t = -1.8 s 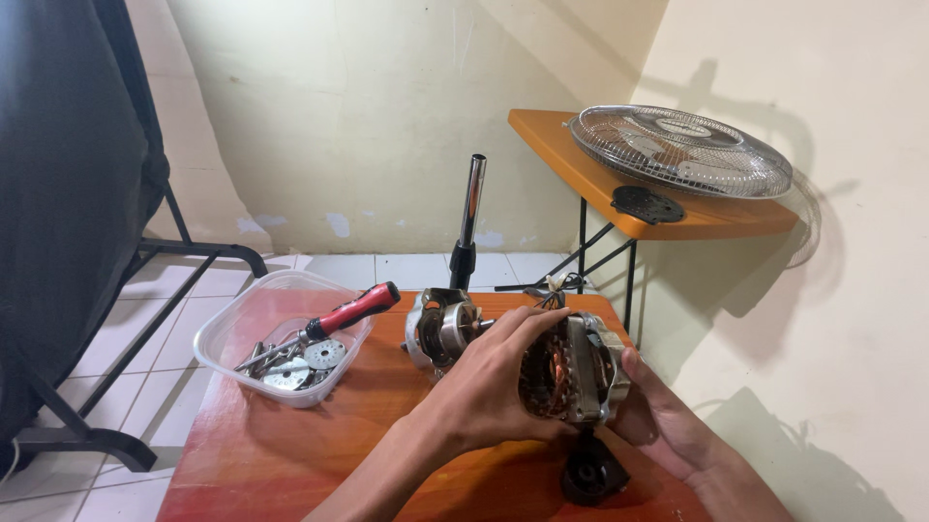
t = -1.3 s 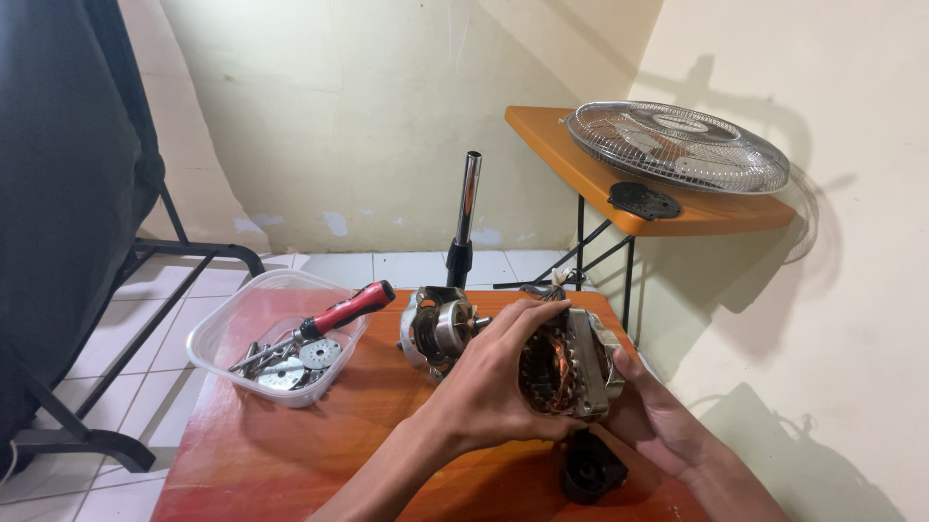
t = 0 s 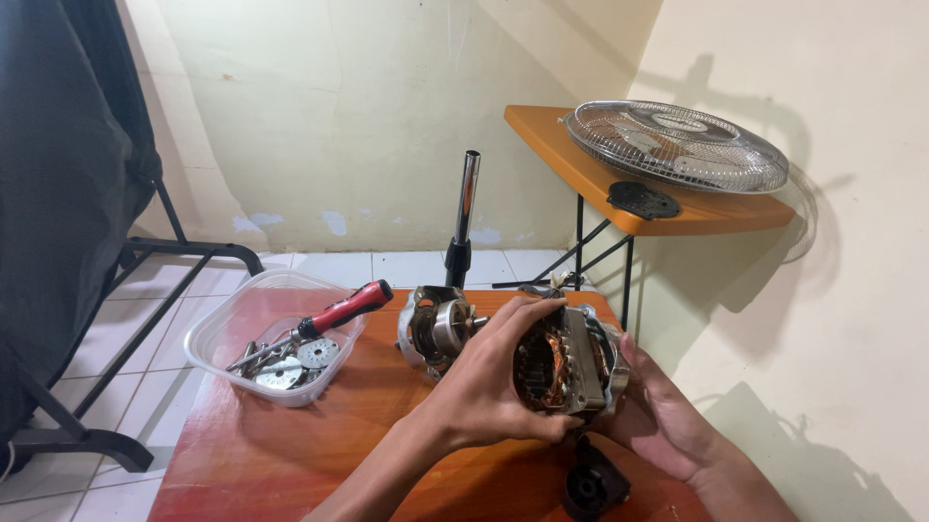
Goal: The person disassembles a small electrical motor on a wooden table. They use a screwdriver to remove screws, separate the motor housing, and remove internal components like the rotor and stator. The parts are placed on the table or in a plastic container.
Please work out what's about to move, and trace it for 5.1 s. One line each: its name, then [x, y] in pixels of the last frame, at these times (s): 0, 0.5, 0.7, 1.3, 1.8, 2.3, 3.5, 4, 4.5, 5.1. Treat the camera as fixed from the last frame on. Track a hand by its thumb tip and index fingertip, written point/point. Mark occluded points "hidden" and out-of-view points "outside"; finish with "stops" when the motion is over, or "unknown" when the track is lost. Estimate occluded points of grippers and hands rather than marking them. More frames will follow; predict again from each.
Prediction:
motor stator with silver housing: [572, 362] [572, 364] [569, 364] [566, 374] [582, 371] [600, 361] [575, 367] [566, 386] stops
black plastic fan neck joint: [592, 483] [592, 483] [592, 483] [592, 483] [599, 478] [594, 474] [623, 480] [636, 476] [642, 487] [653, 477]
left hand: [567, 427]/[560, 297] [564, 430]/[558, 301] [562, 431]/[559, 304] [557, 436]/[566, 315] [596, 451]/[587, 297] [570, 343]/[550, 353] [554, 343]/[533, 349] [549, 353]/[515, 355] [541, 345]/[514, 368] [541, 354]/[509, 371]
right hand: [634, 338]/[579, 338] [629, 335]/[574, 343] [626, 338]/[571, 346] [614, 359]/[567, 363] [600, 384]/[574, 366] [646, 356]/[588, 340] [638, 359]/[608, 358] [627, 397]/[607, 359] [629, 410]/[599, 359] [611, 368]/[604, 357]

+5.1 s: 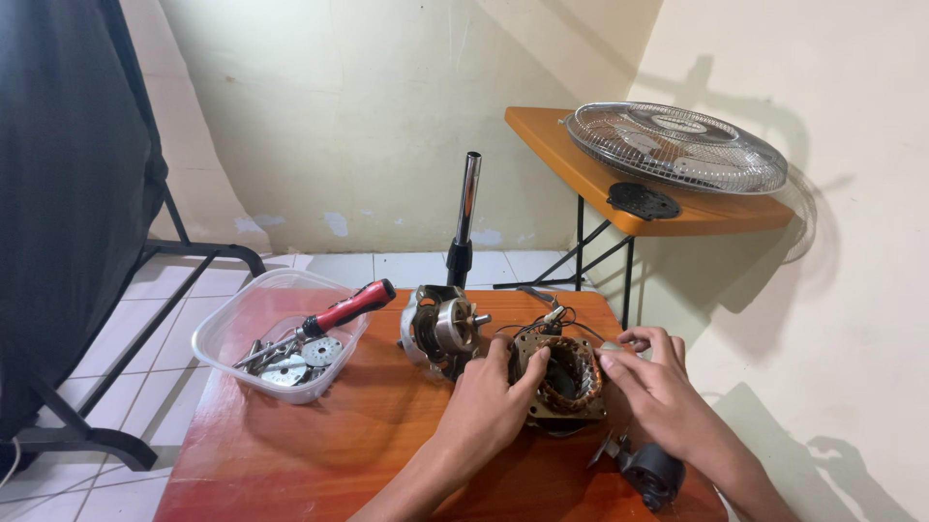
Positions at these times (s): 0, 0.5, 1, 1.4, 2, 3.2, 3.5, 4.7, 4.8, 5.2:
motor stator with silver housing: [560, 381] [566, 380] [565, 377] [580, 370] [580, 370] [580, 359] [577, 356] [575, 388] stops
black plastic fan neck joint: [653, 474] [653, 474] [653, 474] [653, 474] [653, 474] [653, 474] [653, 474] [642, 439] [648, 436] [650, 434]
small round silver motor with wires: [614, 352] [613, 349] [611, 346] hidden hidden hidden hidden [636, 323] [635, 326] [617, 340]
left hand: [542, 353]/[510, 370] [556, 372]/[513, 350] [530, 341]/[523, 341] [537, 352]/[542, 337] [554, 368]/[556, 329] [579, 420]/[565, 326] [560, 407]/[562, 318] [522, 425]/[565, 362] [526, 437]/[572, 375] [539, 470]/[570, 385]
right hand: [611, 368]/[604, 357] [589, 386]/[591, 350] [557, 440]/[572, 363] [571, 423]/[600, 342] [594, 372]/[591, 360] [641, 351]/[618, 357] [620, 391]/[606, 351] [644, 328]/[640, 302] [638, 330]/[636, 303] [609, 353]/[610, 316]

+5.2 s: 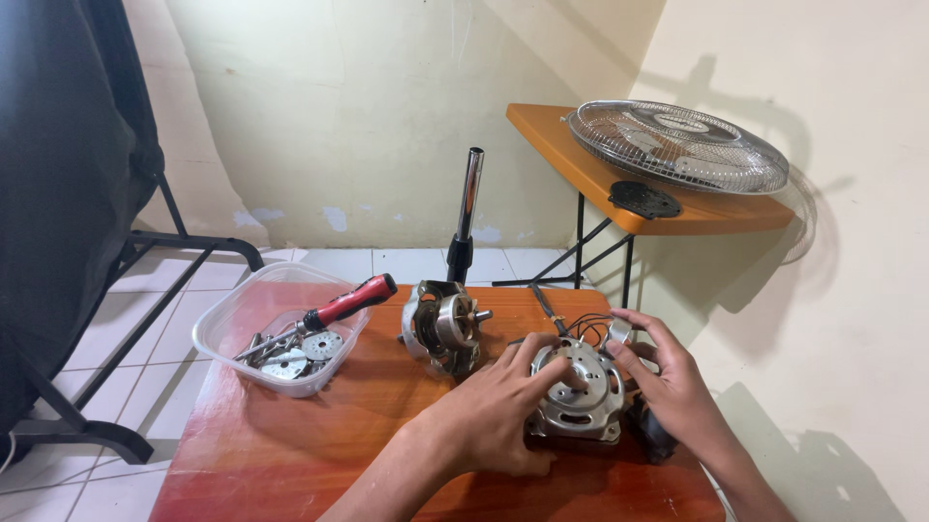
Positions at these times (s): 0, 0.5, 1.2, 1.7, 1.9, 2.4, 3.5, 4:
black plastic fan neck joint: [652, 434] [652, 434] [652, 434] [679, 442] stops
small round silver motor with wires: [618, 336] [616, 338] [616, 337] [625, 343] [633, 339] [615, 348] [614, 352] [620, 357]
left hand: [539, 467]/[571, 382] [582, 464]/[586, 351] [574, 441]/[590, 343] [542, 460]/[598, 373] [572, 477]/[605, 386] [568, 457]/[608, 390] [582, 459]/[610, 399] [560, 374]/[516, 345]
right hand: [611, 349]/[612, 312] [610, 350]/[607, 320] [616, 342]/[608, 321] [632, 337]/[619, 324] [647, 332]/[628, 320] [627, 339]/[608, 325] [621, 348]/[606, 334] [636, 354]/[612, 340]

